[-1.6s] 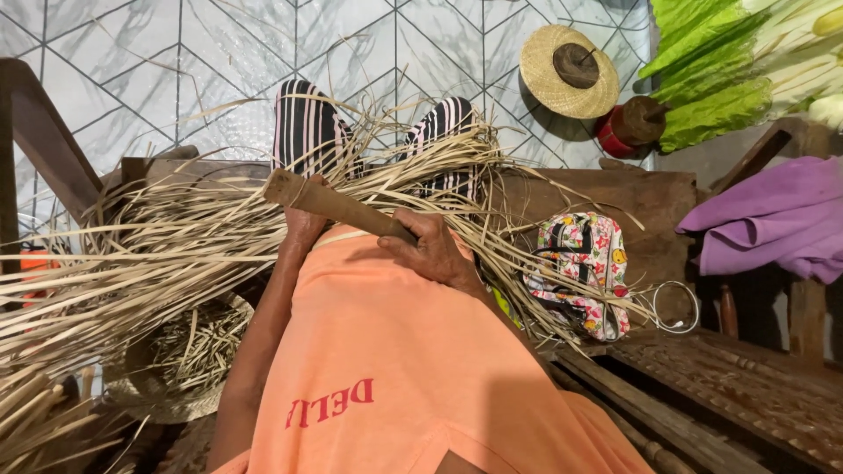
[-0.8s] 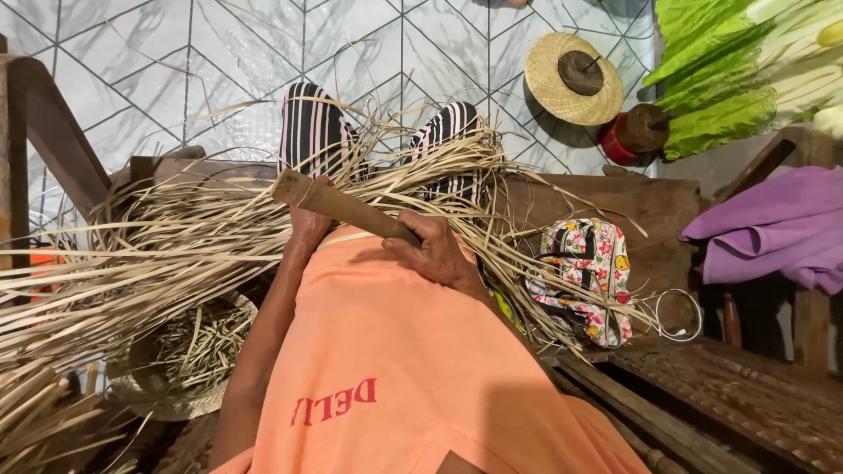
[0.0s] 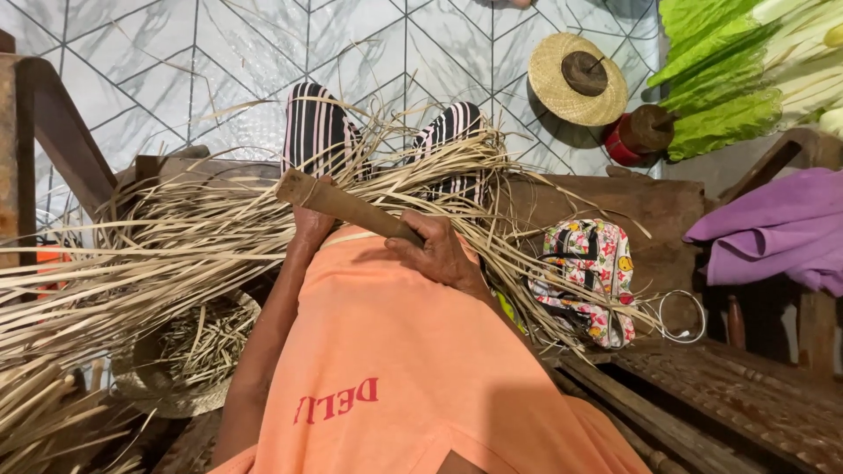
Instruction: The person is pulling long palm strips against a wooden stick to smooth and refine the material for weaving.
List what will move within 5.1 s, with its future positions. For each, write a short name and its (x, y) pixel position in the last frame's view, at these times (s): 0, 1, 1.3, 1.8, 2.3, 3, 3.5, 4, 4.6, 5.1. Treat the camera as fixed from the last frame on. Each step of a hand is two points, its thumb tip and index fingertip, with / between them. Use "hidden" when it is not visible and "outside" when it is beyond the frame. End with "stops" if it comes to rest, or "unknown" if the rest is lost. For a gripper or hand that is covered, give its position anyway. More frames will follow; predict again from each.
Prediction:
flat wooden stick: (350, 207) (349, 208) (348, 210) (349, 209) (350, 208) (398, 165) (413, 178) (698, 138) hidden hidden
long palm strip: hidden hidden hidden hidden hidden (414, 209) (426, 208) (486, 189) (526, 201) (512, 198)
left hand: (332, 190)/(328, 196) (333, 191)/(327, 197) (334, 191)/(326, 198) (334, 192)/(327, 199) (336, 193)/(328, 201) (411, 210)/(401, 214) (413, 213)/(403, 214) (331, 193)/(310, 207) (273, 157)/(263, 160) (208, 125)/(213, 134)
right hand: (385, 241)/(402, 242) (385, 243)/(401, 247) (384, 243)/(402, 245) (384, 242)/(403, 243) (386, 241)/(404, 242) (413, 205)/(402, 190) (431, 216)/(434, 211) (635, 190)/(642, 194) (791, 248)/(779, 255) (791, 271)/(768, 276)

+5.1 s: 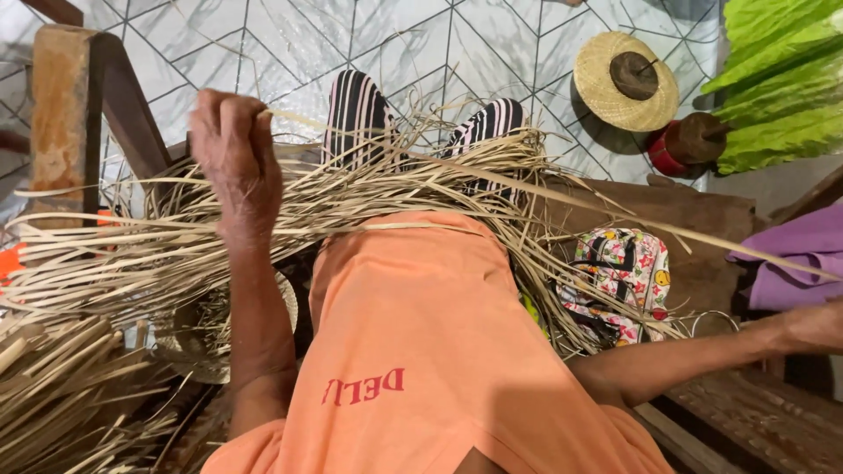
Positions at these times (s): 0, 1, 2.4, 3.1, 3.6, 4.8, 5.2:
flat wooden stick: hidden (437, 148) hidden (441, 92) (479, 89) (670, 222) (594, 183)
long palm strip: (553, 195) (476, 140) (465, 60) (475, 124) (474, 150) (576, 163) (396, 66)
left hand: (260, 103)/(264, 112) (462, 165)/(464, 154) (317, 88)/(318, 86) (431, 155)/(434, 134) (412, 159)/(418, 148) (294, 109)/(282, 114) (341, 125)/(340, 148)
right hand: outside/(829, 298) (475, 198)/(475, 205) (772, 255)/(742, 224) (451, 151)/(445, 160) (469, 143)/(467, 151) (705, 212)/(701, 212) (636, 157)/(621, 141)

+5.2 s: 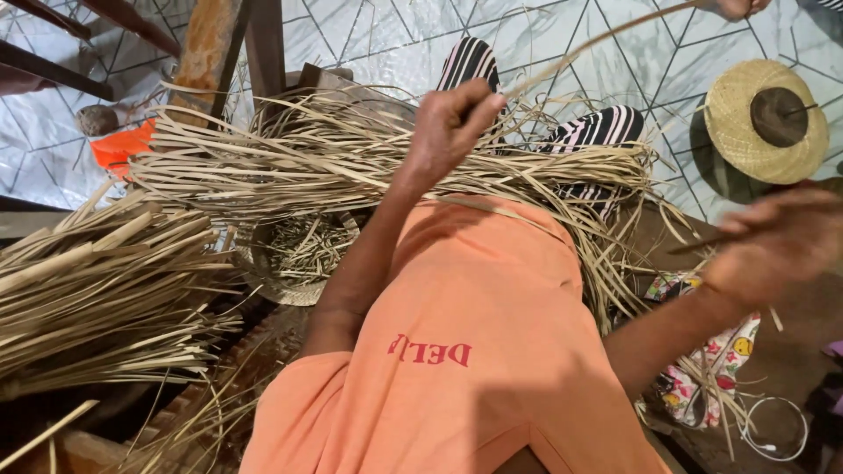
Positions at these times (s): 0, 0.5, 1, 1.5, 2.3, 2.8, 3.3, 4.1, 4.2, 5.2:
flat wooden stick: (751, 230) (590, 118) (549, 157) (744, 153) (666, 126) (590, 89) (575, 120) (600, 114) (600, 116) (676, 153)
long palm strip: (580, 50) (572, 20) (507, 51) (564, 61) (583, 79) (594, 88) (553, 22) (645, 169) (644, 170) (670, 179)
left hand: (497, 99)/(486, 122) (511, 96)/(529, 96) (506, 82)/(517, 76) (543, 137)/(550, 129) (536, 102)/(546, 64) (604, 166)/(610, 151) (528, 84)/(550, 79) (592, 187)/(576, 196) (590, 187)/(575, 196) (367, 34)/(368, 41)
right hand: (822, 216)/(806, 193) (572, 174)/(571, 172) (561, 203)/(572, 204) (665, 177)/(659, 172) (606, 161)/(606, 166) (563, 163)/(562, 161) (565, 184)/(571, 185) (582, 177)/(572, 184) (583, 176)/(573, 186) (635, 197)/(613, 221)

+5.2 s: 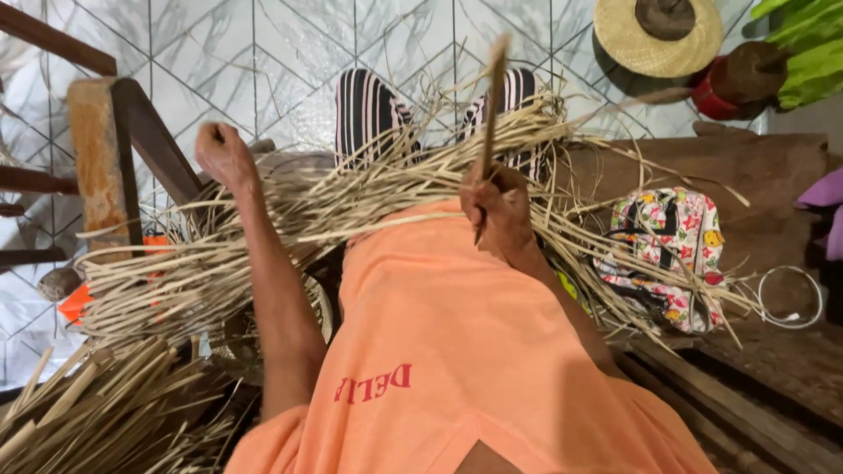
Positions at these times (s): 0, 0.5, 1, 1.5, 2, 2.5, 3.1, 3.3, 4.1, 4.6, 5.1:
flat wooden stick: (490, 125) (442, 100) (435, 105) (435, 104) (412, 131) (406, 154) (382, 160) (380, 167) (456, 118) (453, 116) (468, 142)
long palm strip: (527, 138) (534, 110) (526, 104) (531, 110) (361, 98) (354, 71) (267, 46) (274, 65) (436, 161) (434, 157) (327, 147)
left hand: (227, 124)/(231, 130) (328, 130)/(345, 139) (439, 162)/(445, 172) (439, 170)/(438, 176) (410, 144)/(407, 157) (391, 126)/(383, 128) (294, 68)/(295, 55) (264, 63)/(270, 54) (440, 157)/(440, 163) (418, 138)/(413, 151) (171, 101)/(182, 112)
right hand: (475, 176)/(475, 202) (447, 154)/(452, 185) (442, 161)/(448, 185) (444, 160)/(448, 185) (427, 170)/(439, 202) (425, 195)/(441, 207) (411, 205)/(426, 210) (406, 203)/(415, 208) (446, 165)/(451, 173) (449, 167)/(448, 184) (466, 185)/(457, 197)

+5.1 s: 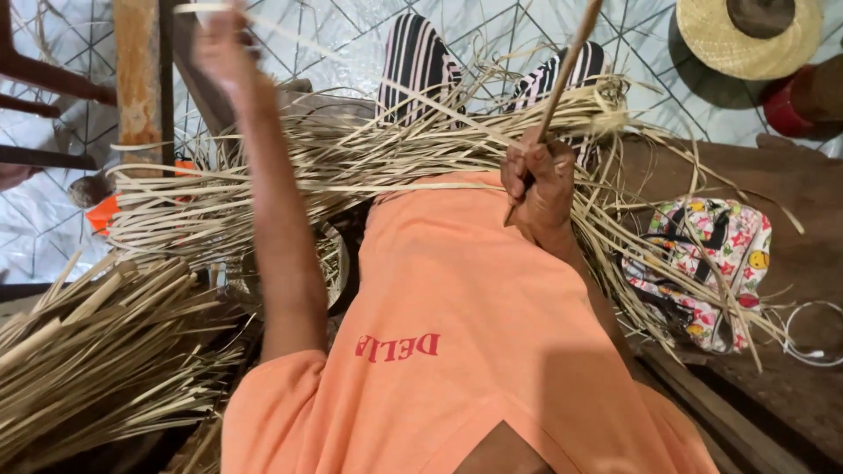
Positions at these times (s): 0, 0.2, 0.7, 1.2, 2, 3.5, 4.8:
flat wooden stick: (553, 103) (581, 111) (525, 100) (525, 95) (541, 108) (527, 110) (483, 88)
long palm strip: (389, 86) (364, 92) (481, 68) (511, 125) (390, 120) (463, 124) (354, 60)
left hand: (228, 7)/(237, 22) (111, 12)/(126, 24) (489, 102)/(485, 114) (505, 135)/(493, 145) (236, 54)/(232, 57) (321, 56)/(329, 52) (330, 60)/(333, 74)
right hand: (540, 152)/(525, 164) (562, 148)/(547, 169) (515, 138)/(506, 168) (516, 136)/(510, 155) (534, 137)/(520, 160) (520, 142)/(510, 163) (495, 142)/(499, 152)

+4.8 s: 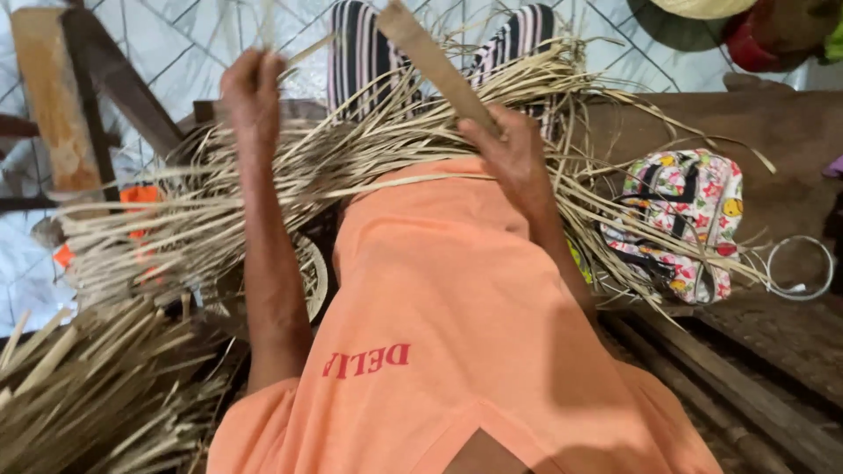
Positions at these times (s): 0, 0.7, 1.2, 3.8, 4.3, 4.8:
flat wooden stick: (441, 72) (491, 84) (549, 90) hidden hidden hidden
long palm strip: (306, 53) (480, 137) (437, 100) hidden (394, 135) (579, 180)
left hand: (279, 56)/(286, 70) (472, 143)/(457, 158) (316, 64)/(326, 72) unknown
right hand: (460, 128)/(466, 138) (485, 131)/(484, 129) (536, 127)/(520, 127) unknown

